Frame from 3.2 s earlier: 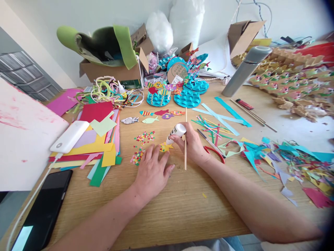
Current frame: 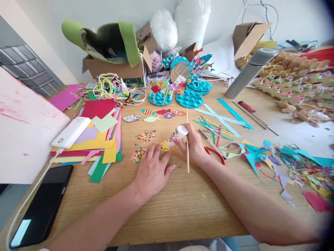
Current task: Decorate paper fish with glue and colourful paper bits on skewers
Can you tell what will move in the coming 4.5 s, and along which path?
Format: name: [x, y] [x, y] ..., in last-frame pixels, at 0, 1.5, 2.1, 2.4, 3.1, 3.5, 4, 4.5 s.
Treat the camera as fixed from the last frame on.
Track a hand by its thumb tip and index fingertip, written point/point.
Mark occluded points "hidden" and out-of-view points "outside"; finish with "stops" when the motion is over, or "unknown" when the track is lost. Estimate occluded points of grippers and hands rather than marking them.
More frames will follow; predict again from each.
white glue bottle with black label: [178, 135] [181, 129] stops
thin wooden stick: [187, 140] [189, 134] [194, 142] [177, 153] [180, 152] [185, 115] [163, 115] [165, 117]
left hand: [173, 165]/[170, 152] [173, 165]/[170, 153] [174, 164]/[167, 155] [174, 164]/[164, 159] [173, 171]/[162, 165] [171, 171]/[164, 160] [171, 174]/[166, 158] [171, 174]/[166, 158]
right hand: [170, 137]/[178, 132] [181, 133]/[181, 129] [186, 129]/[180, 128] [175, 142]/[171, 146] [173, 141]/[165, 140] [165, 122]/[160, 131] [149, 127]/[153, 136] [151, 126]/[154, 134]

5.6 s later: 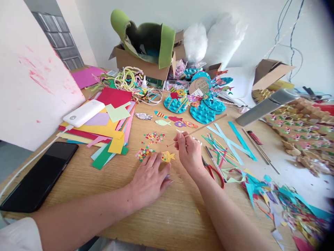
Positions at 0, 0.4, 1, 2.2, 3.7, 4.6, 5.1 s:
thin wooden stick: [197, 130] [193, 139] [188, 140] [187, 142] [188, 142] [188, 139] [187, 139]
left hand: [171, 180]/[170, 165] [171, 180]/[169, 164] [171, 180]/[169, 164] [172, 181]/[169, 165] [171, 180]/[169, 164] [172, 167]/[167, 155] [174, 167]/[168, 156]
right hand: [178, 135]/[174, 143] [178, 143]/[176, 152] [174, 145]/[173, 152] stops

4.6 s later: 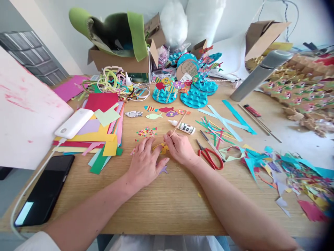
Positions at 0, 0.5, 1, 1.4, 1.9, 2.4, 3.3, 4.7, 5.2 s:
thin wooden stick: [176, 127] [176, 127] [181, 125] [192, 126] [196, 125] [196, 126] [197, 126] [193, 127] [190, 127]
left hand: [166, 158]/[161, 147] [168, 158]/[163, 148] [167, 157]/[162, 148] [155, 150]/[156, 146] [158, 166]/[147, 176] [166, 194]/[145, 181] [165, 174]/[153, 175] [164, 163]/[157, 167] [167, 172]/[158, 174]
right hand: [165, 136]/[167, 143] [164, 136]/[166, 143] [168, 132]/[168, 141] [176, 130]/[173, 139] [178, 129]/[174, 138] [178, 130]/[174, 138] [179, 130]/[174, 138] [176, 131]/[172, 139] [172, 131]/[170, 137]

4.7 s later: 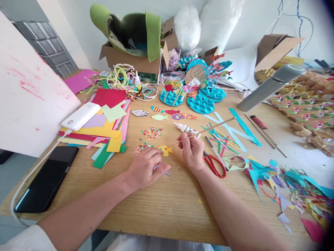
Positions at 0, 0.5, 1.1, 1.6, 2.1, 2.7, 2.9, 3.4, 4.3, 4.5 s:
thin wooden stick: [201, 132] [198, 132] [176, 113] [174, 115] [188, 117] [189, 134] [187, 134] [185, 135] [183, 136] [183, 136]
left hand: [169, 165]/[160, 168] [172, 174]/[161, 175] [177, 192]/[157, 185] [176, 190]/[157, 184] [173, 173]/[161, 170] [171, 168]/[166, 161] stops
right hand: [183, 134]/[178, 142] [179, 134]/[176, 139] [163, 118]/[164, 126] [161, 122]/[162, 128] [172, 122]/[171, 131] [172, 139]/[174, 147] [170, 141]/[172, 148] stops

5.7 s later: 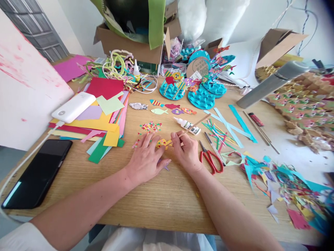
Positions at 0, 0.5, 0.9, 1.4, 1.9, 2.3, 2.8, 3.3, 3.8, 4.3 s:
thin wooden stick: [188, 130] [187, 130] [190, 130] [189, 131] [188, 133] [196, 141] [178, 146] [180, 146] [186, 149] [184, 155]
yellow paper fish with coloured dots: [163, 144] [163, 144] [163, 144] [163, 144] [163, 144] [163, 144] [163, 144] [163, 144] [156, 142] [157, 144]
left hand: [169, 159]/[165, 148] [169, 160]/[165, 148] [170, 162]/[163, 153] [170, 162]/[163, 153] [169, 162]/[163, 153] [169, 159]/[164, 150] [155, 149]/[157, 147] [151, 142]/[154, 131] [155, 141]/[152, 129] [160, 147]/[156, 132]
right hand: [172, 135]/[173, 143] [171, 136]/[172, 144] [172, 135]/[173, 143] [172, 135]/[172, 143] [170, 136]/[170, 143] [180, 131]/[174, 131] [173, 140]/[169, 138] [174, 138]/[170, 137] [167, 141]/[167, 138] [159, 148]/[163, 139]

